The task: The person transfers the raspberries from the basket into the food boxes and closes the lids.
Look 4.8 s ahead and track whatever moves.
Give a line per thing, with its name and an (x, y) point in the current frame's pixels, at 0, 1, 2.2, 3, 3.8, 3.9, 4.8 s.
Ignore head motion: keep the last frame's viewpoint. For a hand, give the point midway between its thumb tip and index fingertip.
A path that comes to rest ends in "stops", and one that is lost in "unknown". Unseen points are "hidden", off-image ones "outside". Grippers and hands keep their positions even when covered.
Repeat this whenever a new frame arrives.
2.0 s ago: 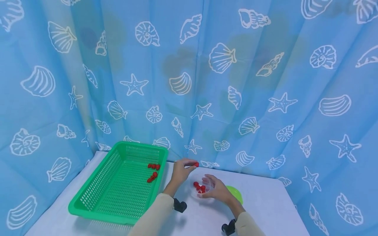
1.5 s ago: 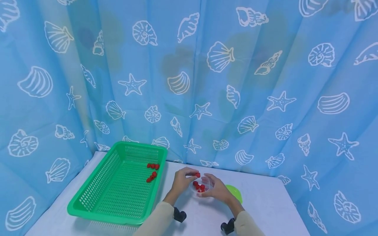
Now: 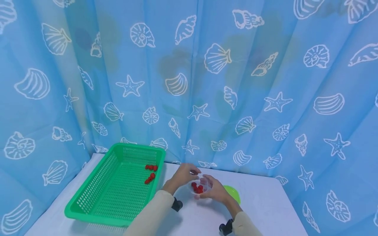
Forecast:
red raspberry: (147, 167) (147, 167) (146, 168) (155, 152) (175, 144) (177, 145) (196, 166)
left hand: (201, 173) (156, 160) (152, 168) (161, 151) (179, 143) (182, 144) (200, 166)

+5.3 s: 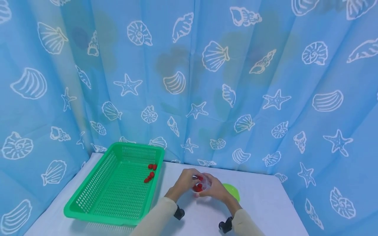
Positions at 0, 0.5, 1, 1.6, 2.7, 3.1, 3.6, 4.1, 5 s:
red raspberry: (151, 167) (151, 167) (151, 167) (151, 167) (151, 167) (149, 168) (150, 165) (157, 152) (179, 147)
left hand: (204, 177) (205, 183) (205, 174) (177, 143) (154, 166) (155, 168) (157, 163) (163, 151) (184, 145)

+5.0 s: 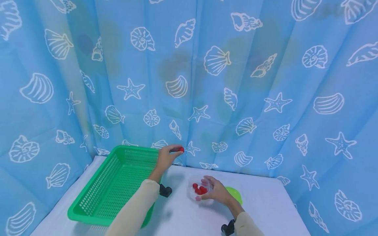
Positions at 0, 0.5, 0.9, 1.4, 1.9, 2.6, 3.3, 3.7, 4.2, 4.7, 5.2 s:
red raspberry: (181, 149) (197, 167) (201, 180) (201, 186) (201, 186) hidden hidden hidden hidden hidden hidden
red raspberry: (154, 177) (154, 177) (154, 177) (154, 177) (154, 177) (154, 177) (154, 177) (154, 177) (154, 176) (154, 170) (161, 155)
left hand: (186, 148) (201, 165) (204, 179) (207, 184) (207, 185) (188, 158) (157, 163) (158, 172) (159, 174) (161, 169) (167, 154)

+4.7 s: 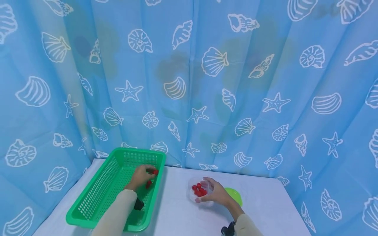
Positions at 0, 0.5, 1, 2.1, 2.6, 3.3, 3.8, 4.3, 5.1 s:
red raspberry: (154, 172) (160, 157) (176, 154) (200, 178) (202, 187) (199, 185) hidden hidden hidden
left hand: (160, 171) (166, 155) (181, 154) (204, 177) (206, 186) (203, 182) (186, 165) (176, 157) (153, 171)

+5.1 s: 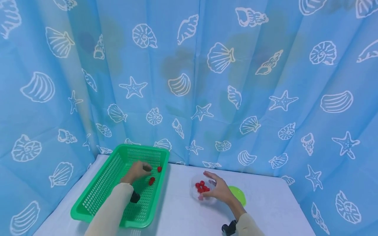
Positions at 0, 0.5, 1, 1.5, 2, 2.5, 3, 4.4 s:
red raspberry: (152, 180) (152, 179) (153, 164) (172, 151) (194, 161) (201, 177) (201, 186) hidden
left hand: (156, 168) (159, 175) (160, 163) (178, 149) (198, 158) (205, 174) (207, 183) (164, 159)

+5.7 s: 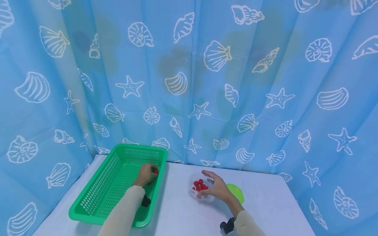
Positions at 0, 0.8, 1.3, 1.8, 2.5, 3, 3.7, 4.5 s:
red raspberry: (156, 171) (166, 146) (185, 151) (196, 166) (201, 181) (201, 183) hidden hidden
left hand: (162, 169) (171, 145) (189, 149) (201, 165) (205, 180) (206, 183) (197, 169) (167, 155)

